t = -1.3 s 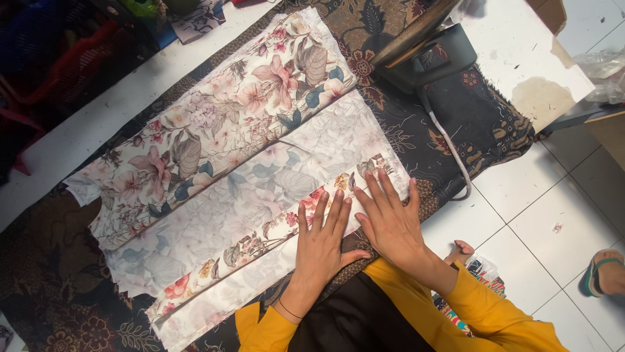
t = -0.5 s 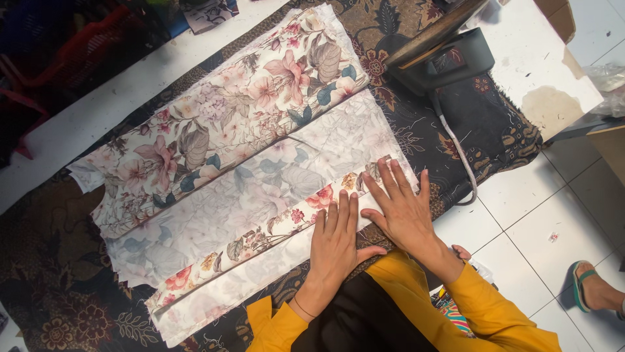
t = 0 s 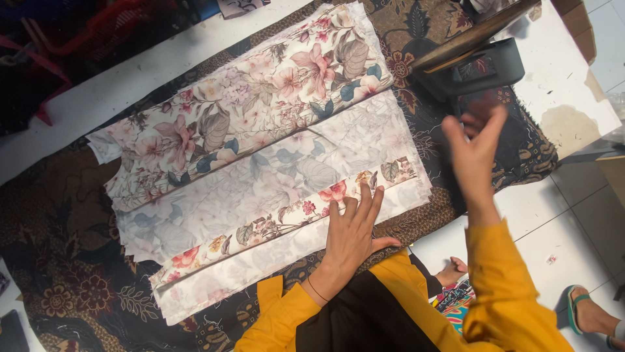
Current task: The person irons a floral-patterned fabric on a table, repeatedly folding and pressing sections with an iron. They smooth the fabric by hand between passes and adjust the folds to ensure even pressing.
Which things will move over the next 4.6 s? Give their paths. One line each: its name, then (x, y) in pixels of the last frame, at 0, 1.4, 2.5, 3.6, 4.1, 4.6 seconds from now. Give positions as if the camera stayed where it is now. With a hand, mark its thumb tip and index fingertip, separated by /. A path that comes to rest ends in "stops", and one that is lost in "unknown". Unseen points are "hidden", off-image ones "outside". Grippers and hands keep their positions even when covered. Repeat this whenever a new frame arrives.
grey clothes iron: (471, 59) (373, 181) (387, 175) (345, 192) (302, 215) (255, 238)
floral fabric panel: (273, 188) (270, 196) (264, 202) (262, 197) (256, 201) (249, 202)
left hand: (401, 246)/(376, 185) (295, 231)/(280, 211) (163, 305)/(151, 284) (165, 294)/(155, 274) (161, 299)/(152, 278) (162, 302)/(151, 282)
right hand: (444, 126)/(470, 104) (387, 195)/(392, 169) (401, 183)/(404, 172) (353, 205)/(361, 182) (309, 231)/(318, 206) (268, 251)/(270, 227)

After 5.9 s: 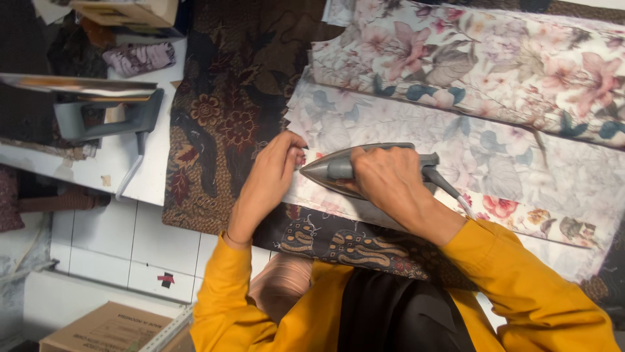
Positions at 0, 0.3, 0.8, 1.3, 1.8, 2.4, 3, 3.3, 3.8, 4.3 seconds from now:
grey clothes iron: (359, 170) (385, 166) (531, 201) outside (471, 174) outside outside stops
floral fabric panel: (449, 161) (453, 148) (443, 141) (437, 144) (417, 134) (424, 141) (468, 142) (461, 133) (496, 51) (486, 49)
left hand: (292, 151)/(300, 148) (309, 151)/(314, 150) (357, 175)/(354, 162) (356, 174)/(357, 163) (346, 171)/(352, 164) (342, 171)/(349, 161) (344, 154)/(351, 144) (341, 86)/(338, 79) outside outside
right hand: (340, 182)/(363, 164) (356, 179)/(380, 164) (515, 230)/(532, 202) outside (461, 195)/(481, 179) outside outside outside outside outside

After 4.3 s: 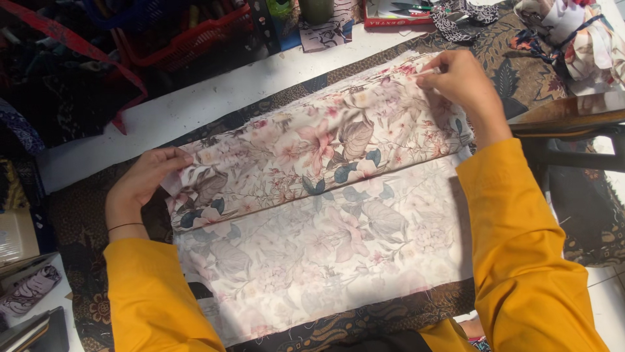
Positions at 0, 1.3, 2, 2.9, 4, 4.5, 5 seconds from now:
floral fabric panel: (314, 145) (324, 153) (322, 158) (324, 177) stops
floral fabric panel: (327, 244) (327, 244) (327, 244) (331, 248) (354, 237) (341, 239) (348, 239)
left hand: (191, 159)/(194, 163) (301, 167)/(288, 126) outside (375, 322)/(384, 301) (369, 302)/(373, 287) (367, 303)/(370, 292) (378, 295)/(375, 290)
right hand: (418, 81)/(426, 72) (345, 162)/(355, 107) (461, 157)/(459, 141) (422, 311)/(421, 292) (408, 288)/(404, 281) (409, 285)/(413, 281) (409, 292)/(407, 280)

